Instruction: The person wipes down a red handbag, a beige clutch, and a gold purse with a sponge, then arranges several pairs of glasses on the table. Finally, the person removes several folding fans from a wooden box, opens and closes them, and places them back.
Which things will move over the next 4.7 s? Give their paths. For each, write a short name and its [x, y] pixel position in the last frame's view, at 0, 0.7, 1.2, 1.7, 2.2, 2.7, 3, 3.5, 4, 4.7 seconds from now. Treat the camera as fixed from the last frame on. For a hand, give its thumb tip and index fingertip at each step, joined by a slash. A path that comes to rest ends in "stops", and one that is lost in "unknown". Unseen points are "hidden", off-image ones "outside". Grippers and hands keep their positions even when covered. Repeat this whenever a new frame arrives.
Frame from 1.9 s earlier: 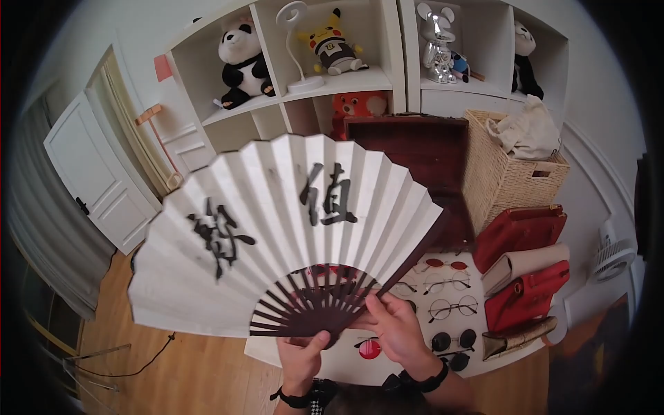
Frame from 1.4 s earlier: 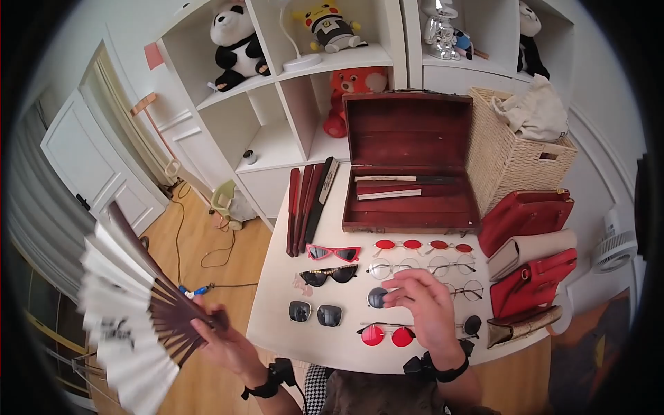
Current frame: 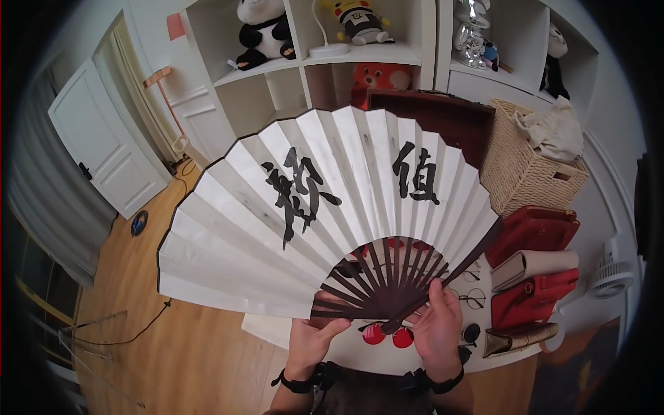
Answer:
dark-ribbed white folding fan with 颜值 calligraphy: [348, 213] [346, 227] [347, 228] [352, 228] [358, 235] [361, 242] [361, 246] [356, 252] [363, 247] [377, 256]
left hand: [348, 318]/[337, 299] [329, 321]/[326, 297] [330, 312]/[328, 296] [337, 314]/[333, 293] [341, 310]/[341, 290] [342, 313]/[347, 289] [338, 317]/[346, 286] [353, 322]/[356, 294] [340, 282]/[336, 262] [356, 288]/[350, 265]
right hand: [440, 280]/[423, 276] [425, 287]/[410, 285] [421, 289]/[407, 288] [417, 293]/[405, 293] [413, 296]/[400, 296] [407, 300]/[394, 301] [400, 305]/[387, 307] [383, 321]/[379, 311] [381, 323]/[377, 307] [381, 323]/[377, 314]

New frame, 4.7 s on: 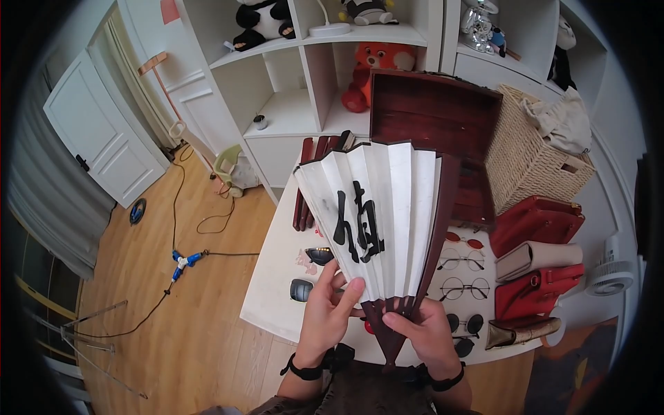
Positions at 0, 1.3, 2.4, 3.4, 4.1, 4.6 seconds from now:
dark-ribbed white folding fan with 颜值 calligraphy: [382, 244] [398, 260] [397, 274] [406, 282] [402, 290] [389, 295]
left hand: [360, 279]/[352, 253] [386, 310]/[376, 275] [390, 322]/[385, 294] [400, 336]/[392, 304] [393, 325]/[385, 296] [388, 325]/[376, 294]
right hand: [385, 316]/[381, 306] [397, 319]/[395, 298] [394, 318]/[389, 303] [410, 311]/[410, 296] [404, 327]/[409, 320] [394, 333]/[401, 323]

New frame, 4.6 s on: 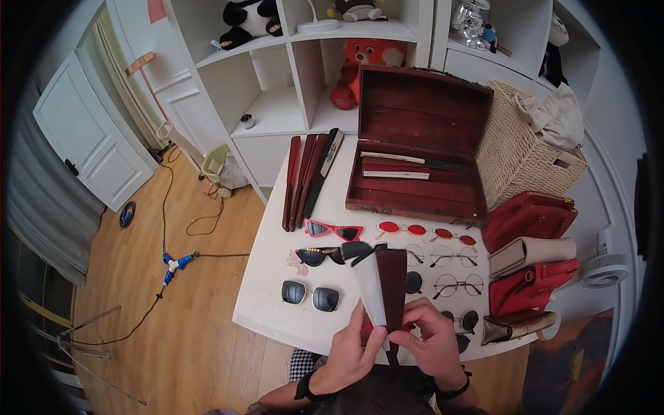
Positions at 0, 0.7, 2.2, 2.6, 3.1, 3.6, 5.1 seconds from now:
dark-ribbed white folding fan with 颜值 calligraphy: [383, 296] [367, 316] [328, 256] [328, 184] [334, 168] [338, 179] [338, 179]
red-ribbed white folding fan with 夫 calligraphy: [410, 167] [410, 167] [410, 167] [410, 167] [410, 167] [410, 167] [302, 285]
left hand: [383, 327]/[369, 295] [376, 345]/[363, 315] [358, 302]/[356, 281] [333, 203]/[322, 208] [333, 180]/[321, 182] [357, 164]/[350, 158] [305, 318]/[261, 258]
right hand: [389, 335]/[396, 324] [380, 364]/[391, 348] [373, 341]/[367, 323] [445, 295]/[458, 266] [466, 305]/[471, 290] [468, 286]/[472, 272] [373, 359]/[365, 329]

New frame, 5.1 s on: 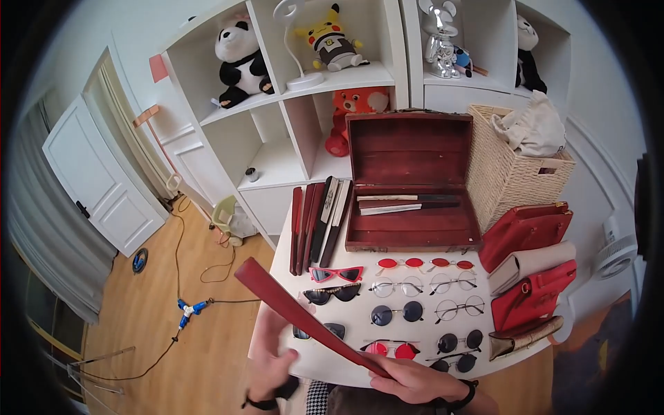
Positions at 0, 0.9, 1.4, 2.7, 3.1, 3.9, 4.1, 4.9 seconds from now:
red-ribbed white folding fan with 夫 calligraphy: [311, 323] [448, 208] [395, 239] [350, 229] [357, 241] [370, 254] [377, 259] [379, 268]
left hand: [306, 343]/[269, 297] [352, 333]/[351, 308] [389, 330]/[387, 299] [326, 345]/[306, 323] [335, 343]/[320, 324] [332, 330]/[337, 313] [335, 330]/[342, 311] [348, 325]/[356, 302]
right hand: [371, 378]/[363, 352] [461, 319]/[461, 303] [440, 319]/[429, 309] [435, 296]/[423, 285] [439, 302]/[428, 289] [426, 317]/[415, 307] [425, 320]/[413, 308] [414, 325]/[403, 313]

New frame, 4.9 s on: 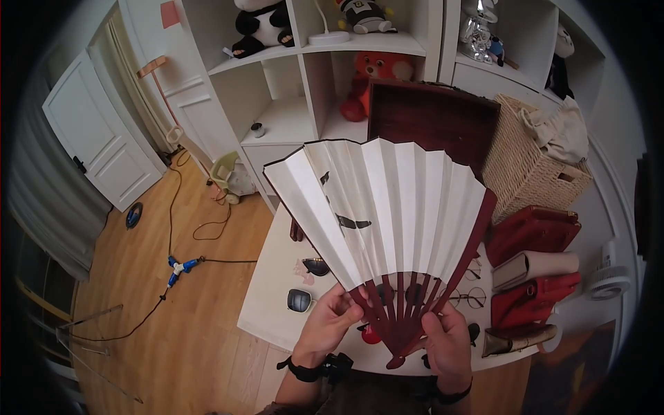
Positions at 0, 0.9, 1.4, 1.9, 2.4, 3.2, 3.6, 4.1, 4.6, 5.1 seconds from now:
red-ribbed white folding fan with 夫 calligraphy: [387, 244] [395, 256] [380, 258] [385, 265] [379, 271] [379, 298] [383, 296] [398, 309] [400, 308] [343, 302]
left hand: [357, 308]/[366, 281] [380, 327]/[389, 298] [387, 329]/[388, 316] [387, 335]/[386, 322] [384, 338]/[386, 319] [367, 326]/[362, 308] [369, 332]/[371, 310] [386, 344]/[381, 315] [390, 345]/[385, 312] [377, 337]/[360, 303]
right hand: [427, 313]/[416, 299] [393, 340]/[388, 325] [384, 349]/[405, 335] [393, 341]/[394, 322] [397, 331]/[396, 319] [386, 358]/[385, 338] [385, 362]/[389, 345] [396, 356]/[398, 345] [394, 353]/[401, 346] [388, 359]/[391, 341]

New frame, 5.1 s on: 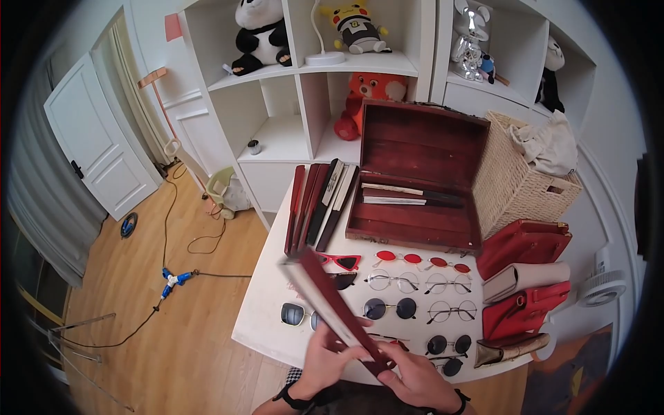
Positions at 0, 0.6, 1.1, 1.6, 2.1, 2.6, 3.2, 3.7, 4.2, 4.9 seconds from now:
red-ribbed white folding fan with 夫 calligraphy: [334, 311] [327, 250] [339, 202] [383, 176] [383, 176] [383, 176] [383, 176] [383, 176] hidden hidden
dark-ribbed white folding fan with 得瑟 calligraphy: [411, 202] [411, 202] [411, 202] [411, 202] [411, 206] [418, 183] [319, 307] [328, 260] [329, 261] [313, 250]
left hand: [368, 347]/[351, 315] [326, 280]/[322, 267] [327, 211]/[317, 208] [371, 191]/[370, 186] [384, 204]/[387, 188] [362, 176]/[371, 161] [276, 306]/[253, 290] [362, 316]/[353, 298] [349, 358]/[338, 340] [291, 341]/[283, 319]
right hand: [378, 368]/[381, 351] [393, 360]/[399, 343] [412, 360]/[415, 351] [425, 342]/[429, 333] [459, 323]/[466, 316] [461, 320]/[474, 305] [387, 352]/[388, 330] [396, 324]/[386, 331] [445, 289]/[424, 289] [390, 317]/[383, 303]

